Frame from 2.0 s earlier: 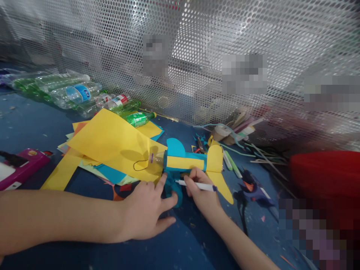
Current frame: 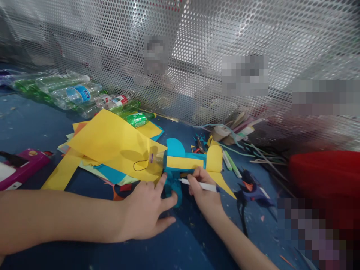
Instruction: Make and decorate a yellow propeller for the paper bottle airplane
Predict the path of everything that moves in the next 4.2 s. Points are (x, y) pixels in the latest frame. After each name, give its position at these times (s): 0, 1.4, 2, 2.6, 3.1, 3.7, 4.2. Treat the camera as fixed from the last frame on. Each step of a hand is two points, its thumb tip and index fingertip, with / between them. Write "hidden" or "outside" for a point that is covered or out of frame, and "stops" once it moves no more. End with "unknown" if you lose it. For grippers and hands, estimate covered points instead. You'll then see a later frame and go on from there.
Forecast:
right hand: (188, 175)/(195, 183) (186, 175)/(193, 183) (185, 175)/(193, 183) (181, 178)/(190, 186) (181, 178)/(189, 186) (181, 178)/(189, 185) (187, 176)/(194, 185)

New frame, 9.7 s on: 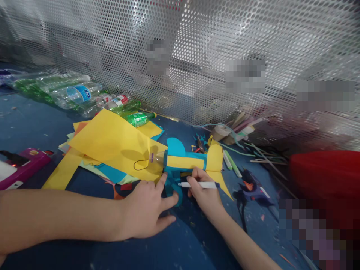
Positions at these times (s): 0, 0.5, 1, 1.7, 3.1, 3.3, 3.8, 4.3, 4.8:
white marker with blue end: (200, 184) (200, 184) (200, 185) (205, 190) (197, 223) (200, 225) (271, 170) (228, 165) (232, 170)
blue and yellow bottle airplane: (186, 162) (186, 162) (186, 162) (186, 162) (181, 163) (183, 164) (183, 163) (174, 153) (175, 154)
left hand: (175, 217)/(176, 194) (174, 218)/(175, 194) (174, 217)/(176, 194) (174, 218)/(176, 193) (192, 145)/(189, 143) (186, 143)/(182, 144) (164, 169)/(168, 162) (155, 147)/(166, 143) (194, 156)/(196, 151)
right hand: (187, 177)/(194, 183) (188, 177)/(194, 183) (187, 177)/(194, 183) (191, 175)/(199, 188) (182, 218)/(182, 211) (186, 223)/(182, 210) (257, 148)/(247, 153) (217, 157)/(214, 158) (227, 158)/(220, 157)

